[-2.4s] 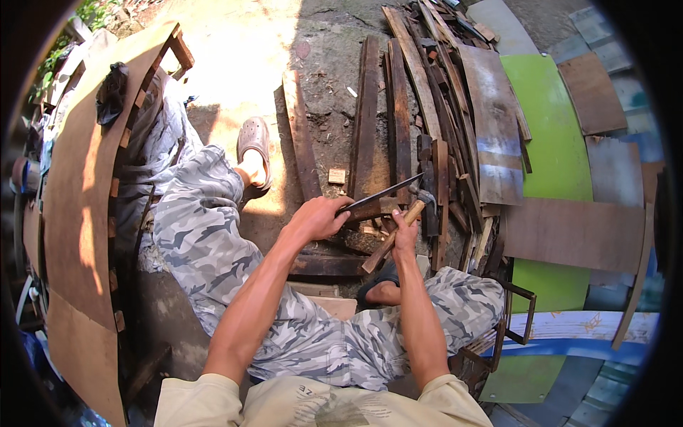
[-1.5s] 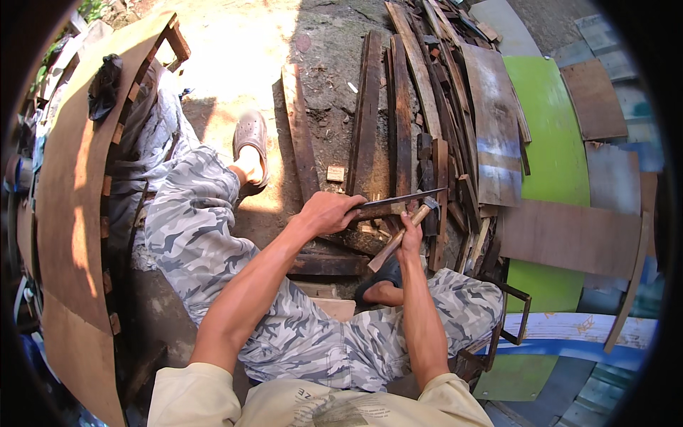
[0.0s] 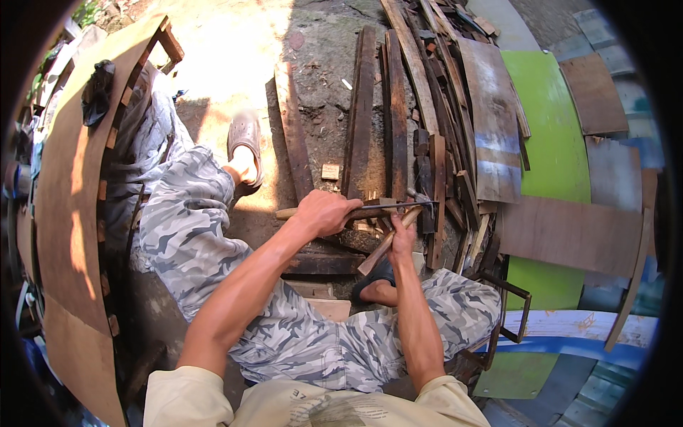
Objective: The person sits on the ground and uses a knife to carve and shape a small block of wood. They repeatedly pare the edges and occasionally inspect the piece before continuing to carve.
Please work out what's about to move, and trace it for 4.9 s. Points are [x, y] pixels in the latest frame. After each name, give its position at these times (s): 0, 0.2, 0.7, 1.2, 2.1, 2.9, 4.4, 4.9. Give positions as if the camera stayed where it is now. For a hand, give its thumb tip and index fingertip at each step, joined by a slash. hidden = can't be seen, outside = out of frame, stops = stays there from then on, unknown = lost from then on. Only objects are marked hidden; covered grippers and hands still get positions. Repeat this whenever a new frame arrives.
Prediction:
long knife with wooden handle: [365, 207] [354, 205] [338, 206] [334, 213] [334, 212] [332, 213] [333, 210] [334, 207]
claw hammer with wooden handle: [398, 232] [390, 229] [369, 229] [371, 235] [398, 245] [390, 237] [407, 232] [414, 233]
dark wooden beam: [368, 211] [359, 211] [342, 210] [342, 215] [351, 216] [351, 218] [347, 215] [347, 212]
left hand: [351, 214]/[358, 205] [335, 214]/[343, 202] [303, 211]/[315, 200] [300, 217]/[311, 207] [303, 214]/[314, 205] [306, 218]/[316, 207] [303, 216]/[311, 206] [304, 212]/[310, 205]
right hand: [395, 213]/[396, 211] [385, 212]/[385, 210] [360, 214]/[363, 207] [364, 221]/[366, 217] [389, 247]/[392, 242] [383, 242]/[386, 238] [394, 236]/[397, 234] [399, 237]/[398, 238]

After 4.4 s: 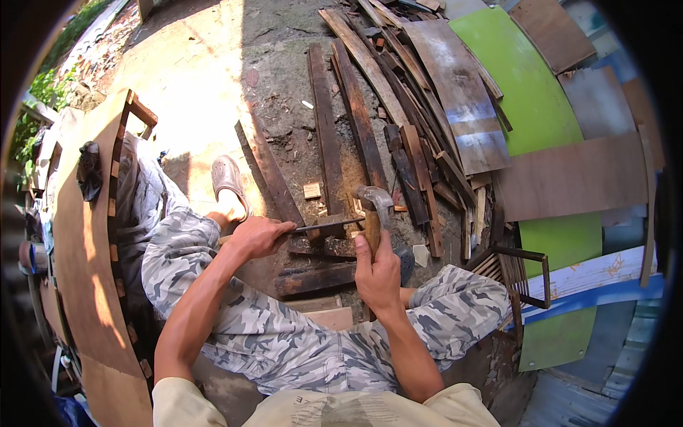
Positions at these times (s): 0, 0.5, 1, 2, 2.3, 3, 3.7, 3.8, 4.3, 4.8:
claw hammer with wooden handle: [374, 231] [379, 230] [386, 230] [368, 252] [370, 234] [354, 237] [399, 243] [390, 243] [353, 251] [359, 241]
left hand: [285, 239]/[291, 228] [285, 236]/[290, 227] [292, 236]/[281, 231] [293, 237]/[280, 235] [290, 238]/[275, 237] [306, 239]/[287, 241] [296, 235]/[281, 235] [295, 236]/[281, 236] [290, 237]/[284, 237] [303, 236]/[291, 239]
right hand: [359, 238]/[366, 235] [361, 237]/[367, 239] [366, 236]/[370, 236] [347, 252]/[356, 245] [351, 237]/[358, 237] [344, 241]/[355, 244] [387, 243]/[393, 243] [377, 243]/[383, 243] [341, 251]/[350, 251] [347, 243]/[355, 243]

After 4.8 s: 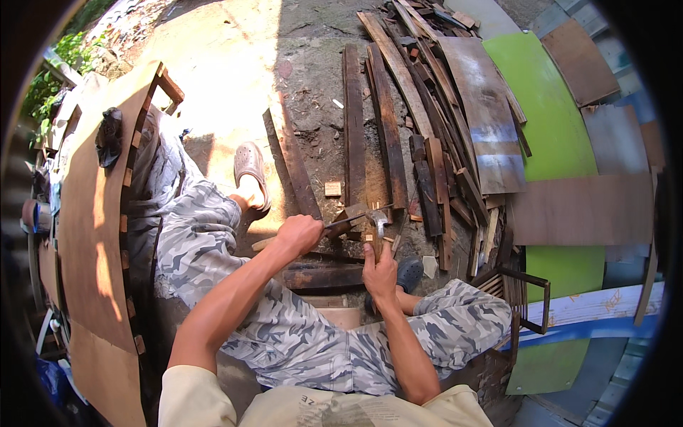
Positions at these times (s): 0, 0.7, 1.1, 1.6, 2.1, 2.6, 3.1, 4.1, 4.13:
long knife with wooden handle: [338, 223] [359, 199] [355, 192] [352, 202] [354, 210] [343, 212] [318, 201] [352, 231] [352, 231]
claw hammer with wooden handle: [378, 244] [390, 243] [390, 227] [385, 206] [380, 224] [391, 227] [390, 243] [381, 281] [381, 281]
dark wooden beam: [346, 221] [353, 208] [350, 204] [353, 199] [349, 212] [344, 201] [322, 201] [349, 218] [349, 218]
left hand: [322, 233]/[309, 234] [340, 220]/[338, 218] [336, 215]/[334, 214] [335, 223]/[333, 223] [338, 230]/[335, 231] [326, 226]/[319, 218] [307, 218]/[303, 220] [341, 251]/[335, 251] [341, 252]/[335, 252]
right hand: [366, 245]/[373, 246] [378, 242]/[385, 245] [381, 226]/[387, 229] [371, 208]/[380, 212] [372, 225]/[379, 227] [382, 223]/[388, 227] [382, 236]/[388, 240] [350, 243]/[334, 253] [350, 245]/[334, 254]

